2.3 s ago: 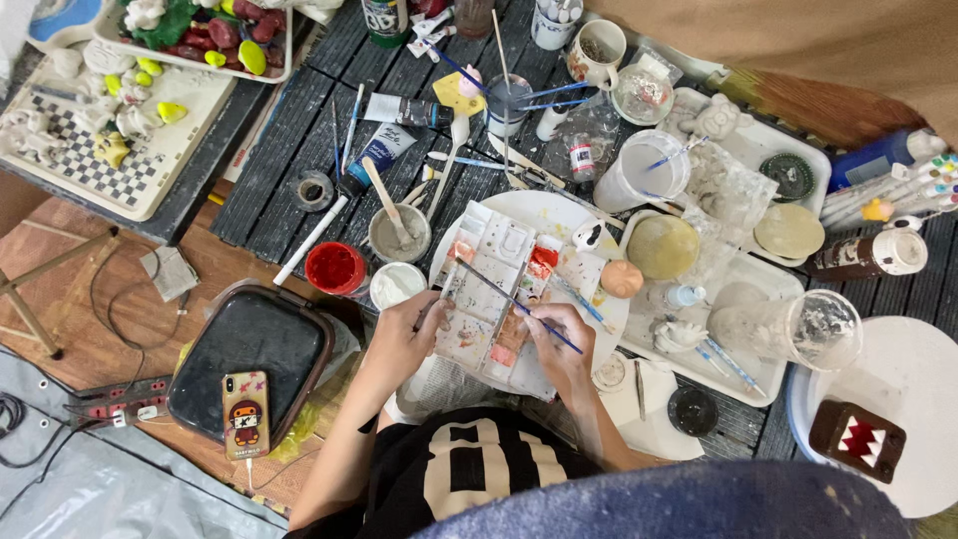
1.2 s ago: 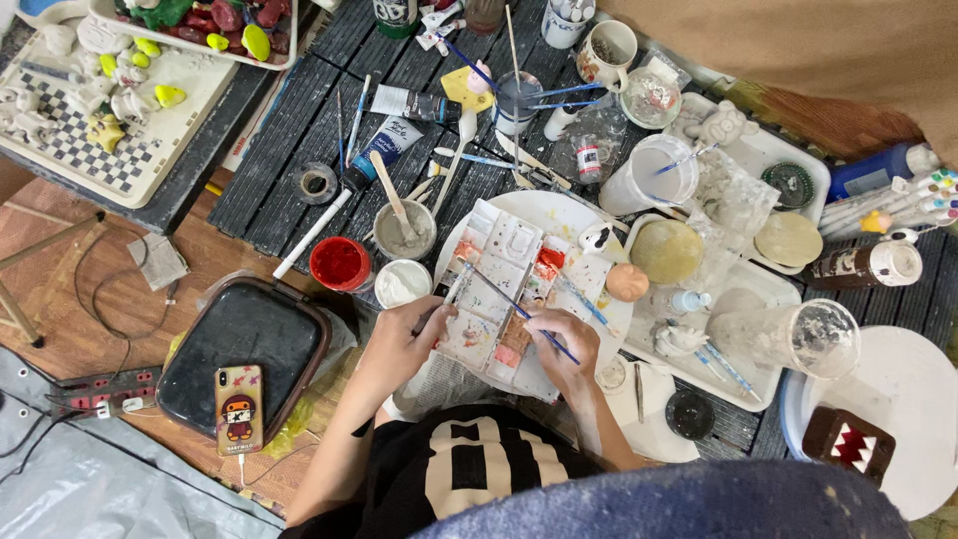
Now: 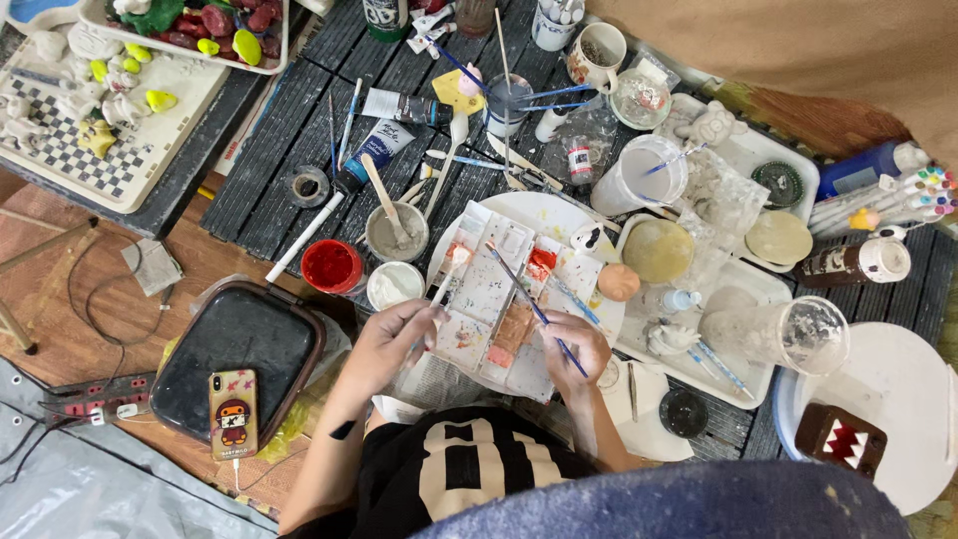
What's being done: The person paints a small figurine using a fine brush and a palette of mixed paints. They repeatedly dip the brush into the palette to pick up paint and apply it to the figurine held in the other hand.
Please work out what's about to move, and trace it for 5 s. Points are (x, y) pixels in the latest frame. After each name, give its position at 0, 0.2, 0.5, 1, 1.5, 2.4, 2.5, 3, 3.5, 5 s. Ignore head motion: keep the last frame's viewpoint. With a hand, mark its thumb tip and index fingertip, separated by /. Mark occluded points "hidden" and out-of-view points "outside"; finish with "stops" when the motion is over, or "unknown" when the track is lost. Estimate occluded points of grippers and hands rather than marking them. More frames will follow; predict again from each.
dark blue fine paintbrush: (536, 308) (529, 318) (520, 317) (515, 314) (512, 287) (504, 285) (511, 283) (512, 281) (514, 289) (519, 287)
light blue brush with peach tip: (437, 299) (436, 297) (437, 294) (434, 298) (387, 277) (393, 279) (391, 282) (387, 277) (376, 278) (350, 279)
left hand: (429, 313)/(447, 321) (438, 312)/(431, 298) (438, 304)/(430, 290) (438, 303)/(430, 289) (388, 296)/(376, 279) (390, 297)/(381, 283) (389, 297)/(379, 282) (384, 289)/(376, 278) (374, 292)/(365, 277) (348, 295)/(328, 271)
right hand: (540, 324)/(555, 329) (532, 332)/(545, 335) (528, 330)/(533, 332) (525, 328)/(528, 331) (518, 296)/(525, 291) (507, 295)/(514, 288) (511, 290)/(519, 283) (511, 292)/(518, 283) (519, 298)/(525, 290) (526, 295)/(526, 288)

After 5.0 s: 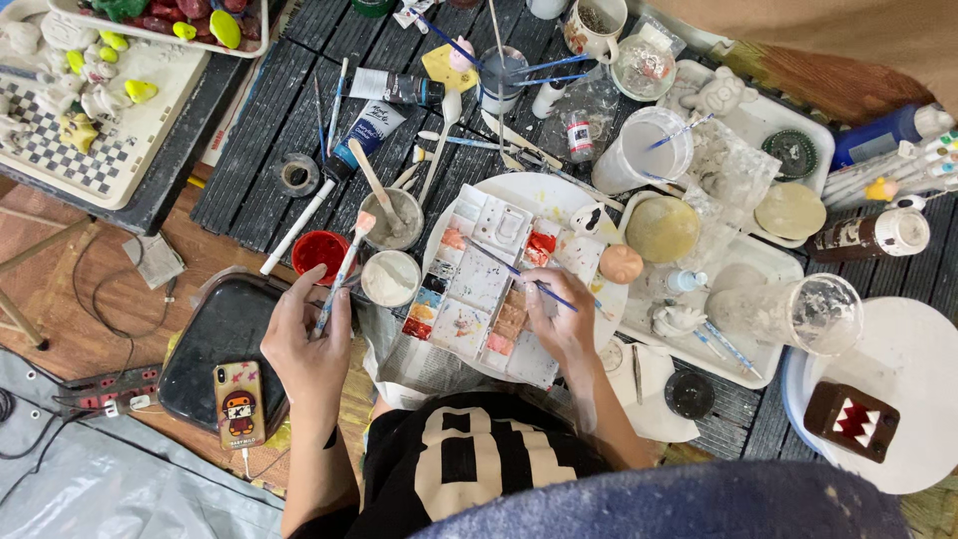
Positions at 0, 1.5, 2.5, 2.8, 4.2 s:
dark blue fine paintbrush: (519, 274) (623, 305) (615, 310) (600, 324) (569, 311)
light blue brush with peach tip: (341, 274) (457, 299) (468, 292) (470, 285) (477, 285)
light blue brush with red tip: (582, 290) (582, 290) (582, 290) (581, 287) (549, 288)
left hand: (340, 291)/(318, 268) (448, 309)/(444, 296) (455, 308)/(450, 292) (460, 301)/(452, 286) (541, 304)/(544, 295)
right hand: (527, 282)/(527, 275) (646, 317)/(642, 311) (634, 332)/(636, 325) (579, 324)/(580, 318) (551, 322)/(555, 324)

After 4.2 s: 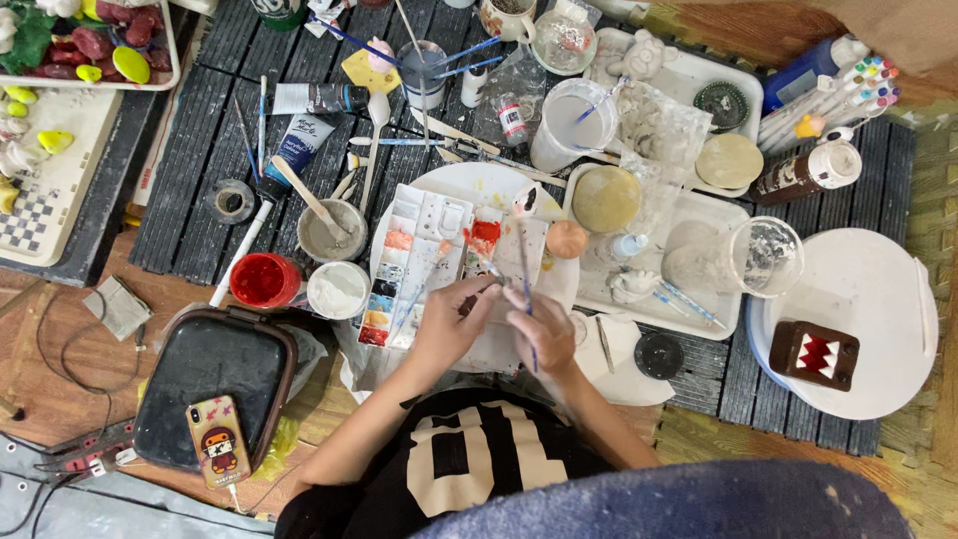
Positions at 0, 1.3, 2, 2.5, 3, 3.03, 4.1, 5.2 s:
dark blue fine paintbrush: (527, 295) (487, 298) (500, 278) (494, 310) (503, 303) (502, 308) (471, 266) (471, 272)
light blue brush with red tip: (495, 275) (415, 316) (412, 322) (403, 295) (401, 296) (403, 296) (339, 298) (333, 298)
left hand: (496, 293)/(498, 283) (414, 320)/(428, 331) (412, 328)/(424, 338) (411, 312)/(400, 298) (406, 315)/(401, 298) (406, 316)/(402, 298) (348, 318)/(346, 309) (343, 320)/(341, 311)
right hand: (512, 309)/(513, 310) (505, 314)/(510, 304) (511, 300)/(520, 295) (503, 323)/(508, 319) (510, 316)/(518, 311) (509, 319)/(516, 314) (477, 271)/(484, 271) (478, 280)/(482, 273)

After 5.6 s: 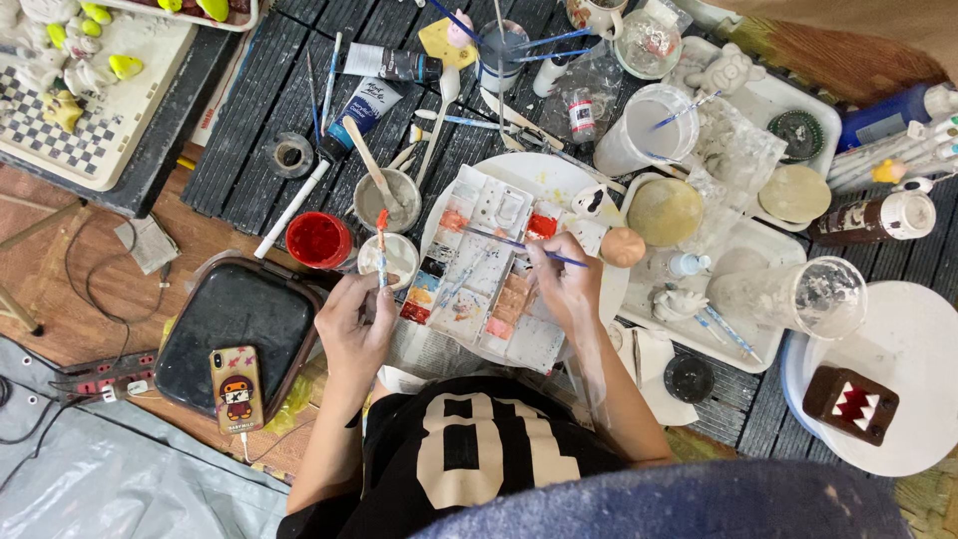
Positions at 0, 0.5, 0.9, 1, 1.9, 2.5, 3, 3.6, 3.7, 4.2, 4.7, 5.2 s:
dark blue fine paintbrush: (527, 247) (513, 257) (521, 258) (531, 246) (532, 245) (508, 278) (583, 256) (600, 268) (608, 269) (581, 266) (589, 275) (601, 272)
light blue brush with red tip: (382, 266) (379, 267) (378, 266) (379, 266) (377, 264) (361, 272) (447, 279) (455, 268) (450, 266) (468, 258) stops
small yellow paint tube: (421, 133) (421, 133) (421, 133) (421, 133) (421, 133) (421, 133) (421, 133) (421, 133) (421, 133) (421, 133) (419, 119) (417, 106)
left hand: (385, 291)/(384, 280) (384, 290)/(385, 281) (384, 289)/(383, 279) (384, 287)/(382, 277) (383, 285)/(378, 277) (367, 290)/(354, 280) (446, 288)/(438, 276) (460, 275)/(445, 263) (443, 282)/(427, 266) (306, 251)/(295, 229) (409, 176)/(419, 166) (422, 98)/(420, 95)
right hand: (531, 248)/(540, 255) (520, 264)/(525, 256) (533, 266)/(532, 261) (543, 256)/(545, 252) (540, 247)/(549, 256) (515, 292)/(516, 285) (616, 258)/(609, 263) (625, 273)/(620, 276) (628, 277)/(624, 275) (590, 307)/(565, 297) (590, 303)/(575, 301) (600, 306)/(586, 304)

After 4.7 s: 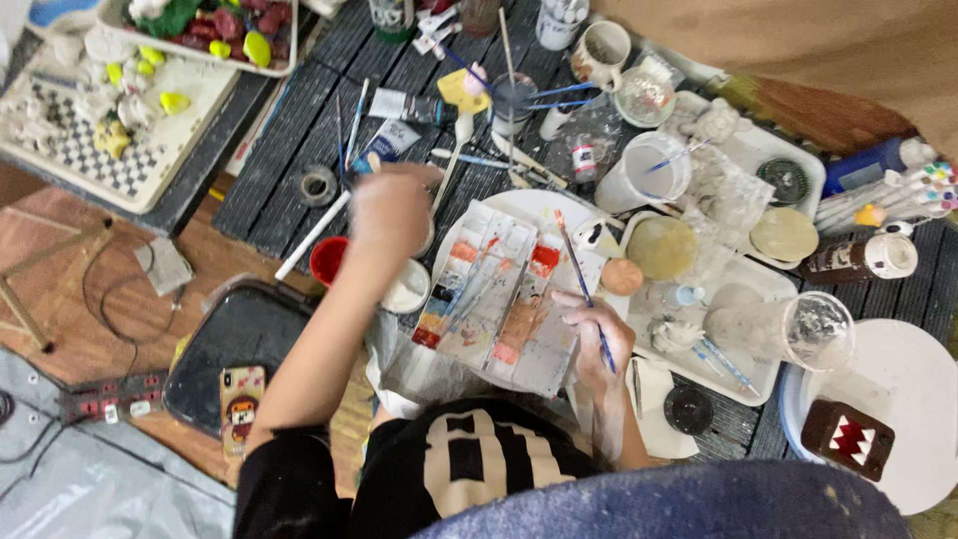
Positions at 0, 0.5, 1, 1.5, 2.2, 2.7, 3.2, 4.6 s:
dark blue fine paintbrush: (585, 292) (596, 290) (560, 255) (549, 268) (534, 277) (534, 255) (517, 305) (526, 252)
small yellow paint tube: (431, 146) (431, 135) (507, 291) (496, 293) (496, 305) (490, 293) (471, 301) (468, 282)
left hand: (420, 196)/(430, 187) (435, 128)/(432, 126) (511, 300)/(503, 274) (486, 301)/(488, 295) (485, 303)/(488, 314) (483, 300)/(475, 290) (472, 292)/(479, 306) (466, 289)/(468, 274)
right hand: (586, 318)/(572, 317) (595, 320)/(582, 319) (517, 293)/(545, 291) (511, 300)/(546, 306) (534, 307)/(533, 322) (504, 299)/(539, 298) (491, 315)/(486, 305) (489, 291)/(524, 289)

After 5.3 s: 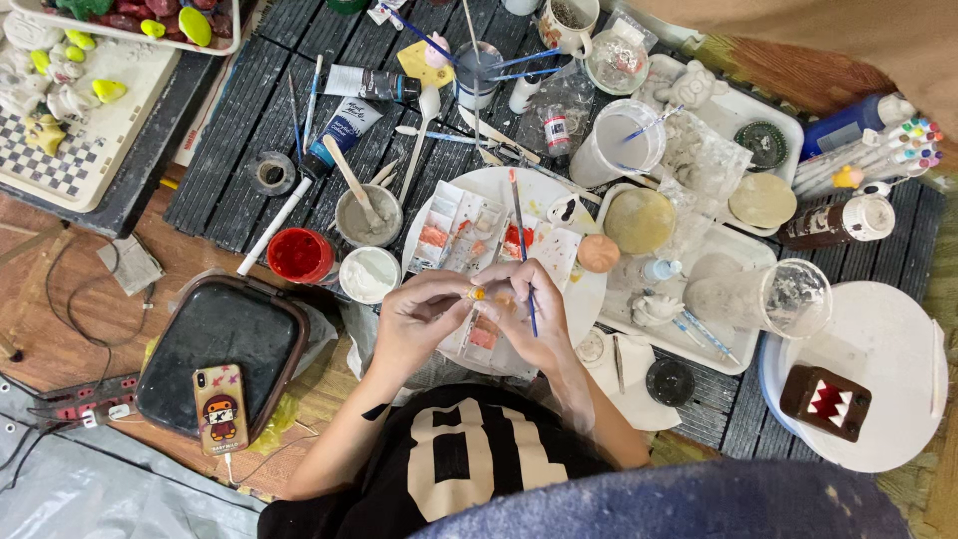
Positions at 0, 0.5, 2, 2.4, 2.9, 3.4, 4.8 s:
dark blue fine paintbrush: (522, 252) (524, 256) (515, 257) (516, 257) (511, 249) (506, 246) (496, 258)
small yellow paint tube: (473, 293) (472, 296) (424, 230) (414, 228) (365, 261) (375, 270) (383, 272)
left hand: (467, 307)/(471, 292) (466, 304)/(469, 290) (417, 238)/(414, 228) (410, 231)/(408, 226) (367, 269)/(357, 265) (376, 280)/(364, 273) (382, 283)/(374, 275)
right hand: (481, 304)/(516, 294) (484, 295)/(516, 290) (549, 260)/(525, 261) (551, 261)/(525, 262) (531, 252)/(523, 250) (520, 250)/(514, 245) (510, 266)/(505, 259)

